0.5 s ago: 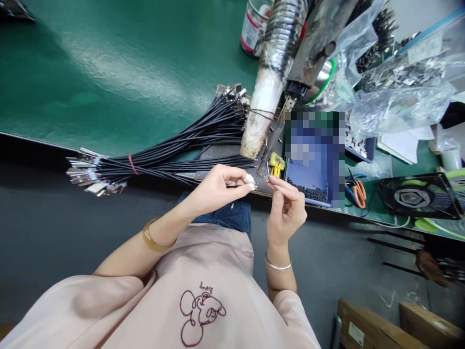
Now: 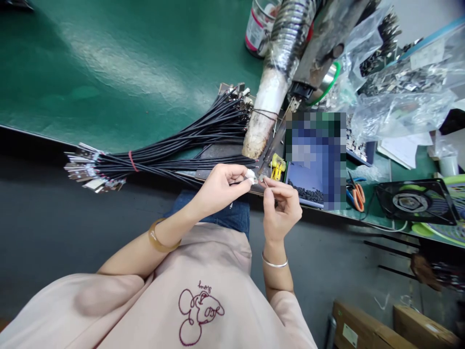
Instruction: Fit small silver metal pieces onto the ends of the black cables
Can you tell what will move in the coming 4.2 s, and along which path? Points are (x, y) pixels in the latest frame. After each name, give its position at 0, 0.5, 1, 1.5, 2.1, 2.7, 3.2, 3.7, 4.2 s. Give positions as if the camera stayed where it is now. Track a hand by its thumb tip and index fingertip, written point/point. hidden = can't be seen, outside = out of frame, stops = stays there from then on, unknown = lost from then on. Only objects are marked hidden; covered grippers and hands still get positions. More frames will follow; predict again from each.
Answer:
small silver metal connector: (262, 179) (259, 176) (259, 179) (258, 180) (258, 180) (259, 181) (257, 181) (256, 182) (254, 190)
left hand: (254, 183)/(248, 189) (254, 178)/(250, 186) (253, 183)/(248, 190) (252, 182)/(253, 186) (251, 184)/(253, 189) (252, 185)/(254, 190) (251, 184)/(252, 191) (251, 184)/(254, 189) (246, 193)/(247, 199)
right hand: (266, 190)/(266, 190) (259, 187)/(256, 191) (258, 191)/(257, 194) (261, 185)/(260, 189) (261, 187)/(261, 192) (260, 189)/(260, 192) (259, 186)/(259, 190) (259, 187)/(258, 193) (262, 187)/(263, 191)

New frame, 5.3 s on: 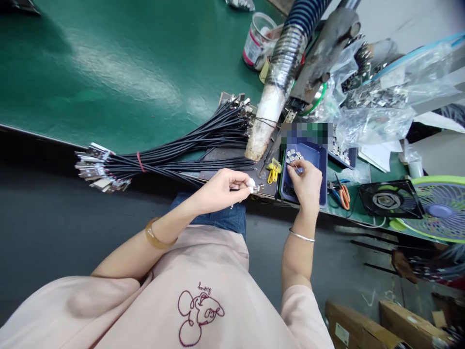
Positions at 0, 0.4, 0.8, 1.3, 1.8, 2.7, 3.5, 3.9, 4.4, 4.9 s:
small silver metal connector: (259, 188) (256, 182) (256, 186) (256, 187) (257, 188) (260, 187) (258, 181) (260, 182) (258, 198) hidden
small silver metal shell: hidden (294, 180) (258, 186) (259, 186) (260, 187) (262, 187) (260, 181) (262, 183) (259, 198) hidden
left hand: (253, 192)/(251, 196) (251, 187)/(247, 191) (250, 189)/(246, 192) (249, 189)/(245, 193) (248, 190)/(245, 193) (252, 185)/(251, 194) (252, 182)/(253, 185) (253, 182)/(253, 188) (249, 196)/(251, 201) (244, 174)/(244, 177)
right hand: (290, 167)/(290, 168) (292, 180)/(292, 182) (259, 187)/(256, 190) (263, 185)/(257, 191) (262, 185)/(257, 192) (297, 195)/(301, 185) (263, 183)/(262, 185) (263, 187)/(264, 191) (325, 200)/(328, 198) (298, 172)/(300, 174)

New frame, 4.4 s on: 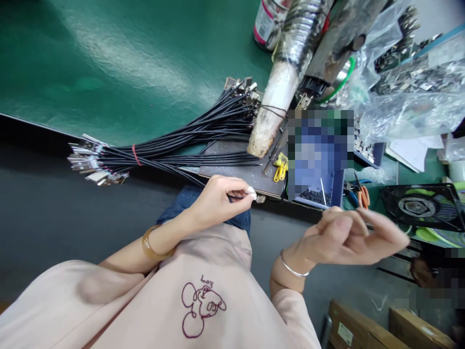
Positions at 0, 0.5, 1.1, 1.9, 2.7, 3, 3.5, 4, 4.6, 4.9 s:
black cable: hidden (176, 164) (173, 173) (178, 172) (175, 172) stops
small silver metal connector: hidden (309, 164) (285, 182) (261, 185) (257, 187) (256, 186) (273, 181) (266, 181) stops
left hand: (251, 195)/(252, 201) (246, 171)/(247, 174) (257, 189)/(257, 194) (259, 190)/(250, 200) (259, 194)/(247, 202) (260, 195)/(245, 207) (256, 185)/(255, 193) (258, 184)/(254, 191) (253, 188)/(253, 193) (255, 186)/(254, 194)
right hand: (340, 209)/(345, 206) (309, 170)/(311, 172) (289, 186)/(290, 191) (262, 191)/(259, 189) (260, 194)/(256, 191) (259, 192)/(256, 191) (285, 191)/(281, 190) (268, 192)/(268, 192) (268, 194)/(271, 194) (274, 188)/(275, 190)

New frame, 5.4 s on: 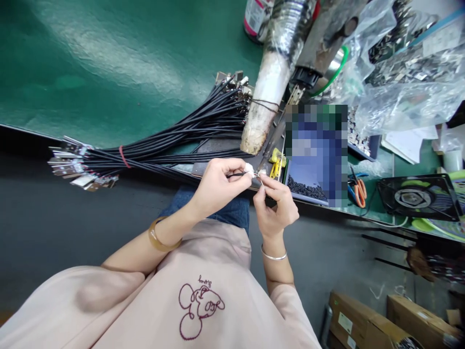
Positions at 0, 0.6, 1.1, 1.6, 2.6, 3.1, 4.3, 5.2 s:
small silver metal connector: (261, 174) (261, 171) (259, 177) (258, 176) (258, 175) (259, 176) (258, 177) (259, 184)
left hand: (252, 176)/(248, 183) (251, 175)/(247, 182) (251, 180)/(247, 187) (253, 177)/(247, 186) (251, 176)/(250, 183) (250, 179)/(249, 186) (251, 181)/(253, 186) (252, 185)/(255, 191)

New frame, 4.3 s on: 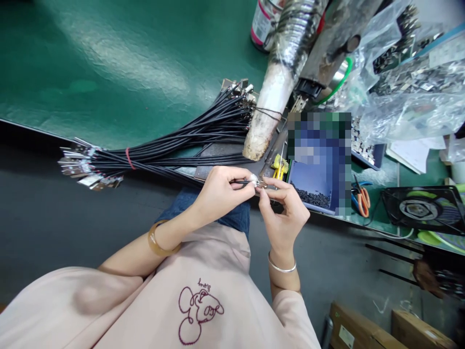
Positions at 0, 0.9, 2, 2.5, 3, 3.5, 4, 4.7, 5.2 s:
small silver metal connector: (259, 183) (260, 190) (259, 190) (256, 197) (260, 200) (258, 186) (257, 190) (258, 195) (258, 190)
small silver metal shell: hidden hidden hidden hidden hidden (286, 191) (261, 189) (261, 195) (260, 190)
left hand: (252, 187)/(254, 192) (253, 191)/(256, 197) (253, 194)/(254, 199) (246, 198)/(251, 201) (256, 197)/(249, 206) (252, 191)/(251, 193) (250, 193)/(246, 194) (253, 197)/(244, 200) (253, 191)/(252, 198)
right hand: (263, 192)/(261, 195) (261, 201)/(261, 204) (283, 206)/(278, 207) (264, 198)/(262, 201) (293, 175)/(292, 176) (286, 190)/(288, 190) (264, 188)/(257, 194) (271, 191)/(270, 197) (264, 193)/(265, 196)

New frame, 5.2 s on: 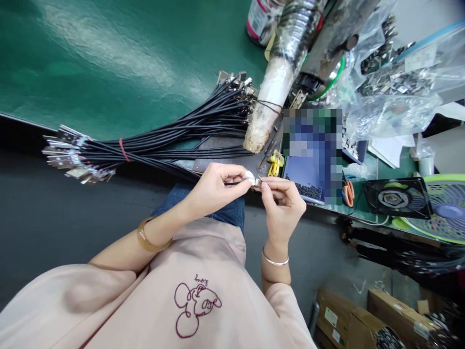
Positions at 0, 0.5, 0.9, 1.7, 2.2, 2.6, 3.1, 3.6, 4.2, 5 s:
black cable: hidden hidden hidden hidden (170, 158) (165, 165) (168, 170) (171, 167) (170, 167) (167, 165)
small silver metal connector: (257, 181) (259, 176) (258, 174) (254, 203) hidden hidden hidden hidden hidden hidden
small silver metal shell: (259, 181) (261, 176) (260, 174) (256, 203) hidden hidden hidden hidden hidden hidden
small silver metal connector: hidden hidden hidden hidden (301, 154) (302, 168) (293, 175) (257, 181) (254, 186) (258, 176)
left hand: (253, 183)/(252, 189) (253, 178)/(252, 184) (252, 176)/(251, 180) (248, 197)/(250, 199) (243, 162)/(242, 166) (250, 183)/(250, 188) (252, 188)/(252, 187) (255, 183)/(246, 198) (251, 193)/(249, 197) (249, 178)/(241, 187)
right hand: (263, 184)/(264, 187) (264, 182)/(265, 184) (263, 178)/(262, 182) (306, 180)/(311, 177) (301, 160)/(302, 162) (308, 172)/(308, 176) (292, 177)/(295, 184) (259, 184)/(256, 184) (255, 188)/(253, 188) (260, 186)/(261, 189)

